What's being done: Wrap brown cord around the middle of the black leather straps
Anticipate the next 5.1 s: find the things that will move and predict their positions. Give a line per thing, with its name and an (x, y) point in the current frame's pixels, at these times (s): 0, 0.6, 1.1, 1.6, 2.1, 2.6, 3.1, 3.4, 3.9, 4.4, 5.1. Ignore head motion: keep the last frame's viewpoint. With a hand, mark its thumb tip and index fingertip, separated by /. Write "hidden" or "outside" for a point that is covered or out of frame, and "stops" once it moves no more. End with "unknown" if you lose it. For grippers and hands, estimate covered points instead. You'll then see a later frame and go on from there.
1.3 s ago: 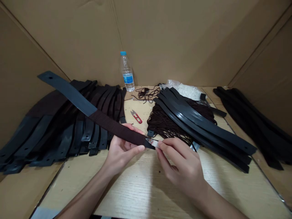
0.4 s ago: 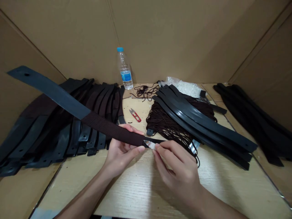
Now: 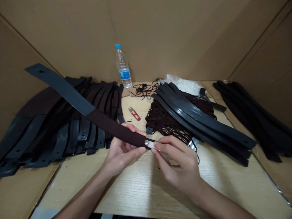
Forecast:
black strap wrapped with brown cord: (114, 128) (110, 127) (116, 126) (120, 128) (117, 127) (114, 128) (114, 126) (102, 122) (111, 123) (113, 123) (114, 122)
white pointed pen-like tool: (152, 145) (150, 140) (148, 144) (146, 147) (148, 145) (147, 147) (149, 144) (154, 134) (151, 137) (152, 135) (149, 139)
left hand: (147, 148)/(135, 133) (144, 145)/(130, 130) (144, 146)/(133, 129) (146, 152)/(137, 133) (144, 148)/(132, 131) (142, 152)/(131, 133) (140, 148)/(131, 131) (131, 138)/(120, 123) (131, 145)/(125, 128) (129, 141)/(125, 129) (132, 138)/(128, 128)
right hand: (157, 149)/(153, 151) (160, 145)/(151, 141) (157, 149)/(151, 148) (156, 153)/(149, 153) (158, 151)/(150, 143) (158, 151)/(151, 147) (158, 148)/(152, 146) (167, 140)/(160, 138) (162, 142)/(157, 140) (163, 141)/(157, 138) (160, 144)/(154, 141)

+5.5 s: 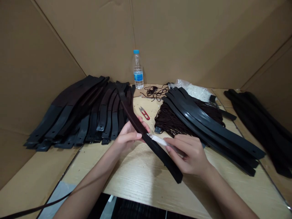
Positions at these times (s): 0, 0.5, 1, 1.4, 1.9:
black strap wrapped with brown cord: (135, 122) (136, 122) (136, 122) (134, 121) (125, 115)
white pointed pen-like tool: (159, 141) (155, 143) (154, 144) (154, 141) (163, 129)
left hand: (143, 136)/(142, 122) (148, 140)/(146, 125) (150, 144)/(148, 131) (149, 139)/(145, 128) (137, 125)/(134, 116)
right hand: (170, 146)/(164, 145) (163, 149)/(159, 146) (160, 151)/(158, 147) (160, 147)/(158, 144) (168, 135)/(167, 135)

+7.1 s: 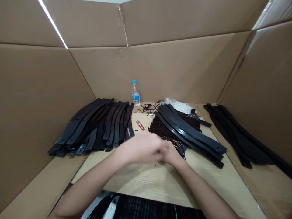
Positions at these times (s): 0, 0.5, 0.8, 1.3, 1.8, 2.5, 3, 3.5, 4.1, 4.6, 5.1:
white pointed pen-like tool: hidden (150, 147) (171, 125) (155, 145) (136, 136) (137, 144) stops
brown cord: (162, 130) (162, 130) (162, 130) (162, 130) (167, 147) (184, 145) (197, 158) (205, 174) (195, 160) (187, 168) (188, 169)
right hand: (153, 150)/(155, 153) (153, 149)/(154, 150) (173, 129)/(173, 130) (157, 148)/(155, 148) (168, 151)/(169, 153) (194, 132)/(197, 137) (216, 151)/(220, 151) (226, 185)/(226, 185) (200, 151)/(192, 146) (186, 155)/(182, 155) (183, 156)/(180, 158)

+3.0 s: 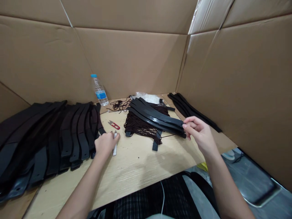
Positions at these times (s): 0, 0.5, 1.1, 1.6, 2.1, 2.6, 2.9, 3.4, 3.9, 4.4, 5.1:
brown cord: (171, 135) (178, 145) (170, 137) (165, 147) (166, 148) (165, 146) (165, 146) (165, 149) (165, 150) (167, 134) (175, 145)
left hand: (118, 134)/(113, 140) (155, 145)/(149, 134) (159, 136)/(161, 139) (156, 137)/(158, 137) (158, 137)/(160, 137) (156, 137)/(158, 138) (155, 140)/(159, 134) (155, 136)/(158, 137) (156, 139)/(156, 139) (155, 139)/(156, 138) (157, 147)/(158, 137)
right hand: (182, 125)/(184, 125) (190, 147)/(190, 147) (171, 130)/(166, 129) (162, 138)/(159, 139) (160, 140)/(158, 142) (160, 140)/(158, 142) (161, 139)/(160, 140) (161, 139)/(159, 140) (161, 140)/(158, 138) (169, 131)/(167, 131) (181, 160)/(180, 163)

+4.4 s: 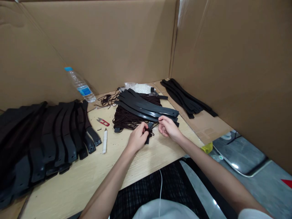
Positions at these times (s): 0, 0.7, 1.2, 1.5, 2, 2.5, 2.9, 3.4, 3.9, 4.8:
brown cord: (154, 128) (162, 139) (142, 157) (144, 156) (145, 157) (143, 143) (140, 142) (129, 148) (116, 150) (123, 157)
left hand: (146, 132)/(147, 131) (148, 140)/(150, 130) (150, 139)/(152, 130) (150, 138)/(151, 131) (151, 145)/(148, 132) (136, 150)/(138, 156) (132, 148)/(133, 149) (115, 157)/(116, 165) (93, 164)/(95, 168) (109, 172)/(105, 182)
right hand: (160, 122)/(159, 122) (173, 151)/(172, 154) (139, 192)/(144, 194) (143, 184)/(140, 188) (148, 131)/(154, 123) (149, 132)/(151, 122) (150, 131)/(152, 121) (151, 131)/(152, 122) (151, 131)/(152, 122) (143, 136)/(142, 136)

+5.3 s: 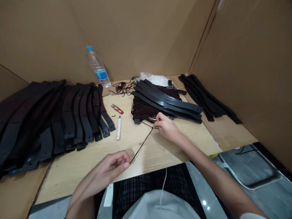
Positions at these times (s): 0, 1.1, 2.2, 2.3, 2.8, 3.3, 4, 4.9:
brown cord: (142, 145) (145, 125) (110, 132) (107, 133) (95, 112) (78, 73) (72, 72) (83, 77)
plain black leather strap: hidden hidden hidden hidden hidden hidden (208, 102) (186, 86)
left hand: (131, 161)/(126, 169) (136, 145)/(138, 146) (100, 142)/(102, 148) (91, 142)/(95, 147) (62, 116)/(60, 119) (14, 56)/outside (31, 63)/(8, 24) (54, 62)/(43, 39)
right hand: (159, 125)/(153, 129) (157, 136)/(152, 144) (150, 116)/(142, 113) (155, 114)/(148, 111) (169, 101)/(165, 100) (169, 106)/(165, 103) (200, 96)/(204, 94) (172, 86)/(173, 87)

